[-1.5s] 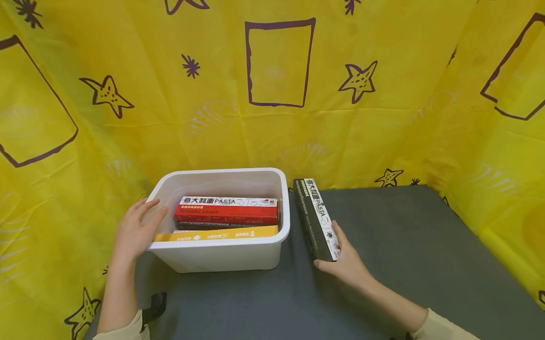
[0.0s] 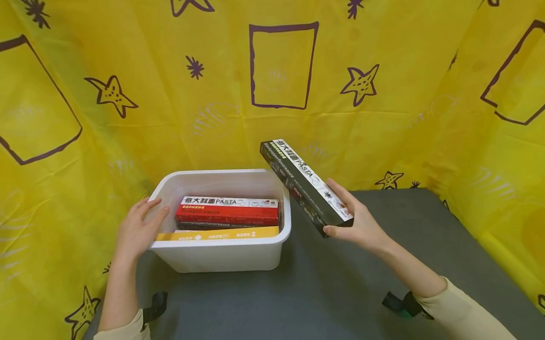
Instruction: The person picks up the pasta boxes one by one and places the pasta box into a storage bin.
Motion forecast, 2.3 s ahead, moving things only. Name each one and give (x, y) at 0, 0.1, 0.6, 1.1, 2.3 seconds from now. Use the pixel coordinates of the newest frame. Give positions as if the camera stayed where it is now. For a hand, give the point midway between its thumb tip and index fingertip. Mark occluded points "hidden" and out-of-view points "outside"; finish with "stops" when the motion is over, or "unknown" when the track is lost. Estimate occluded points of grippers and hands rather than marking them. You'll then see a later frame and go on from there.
black and white pasta box: (306, 185) (302, 185) (278, 189) (258, 195) (227, 199)
right hand: (324, 203) (321, 201) (306, 195) (286, 191) (252, 186)

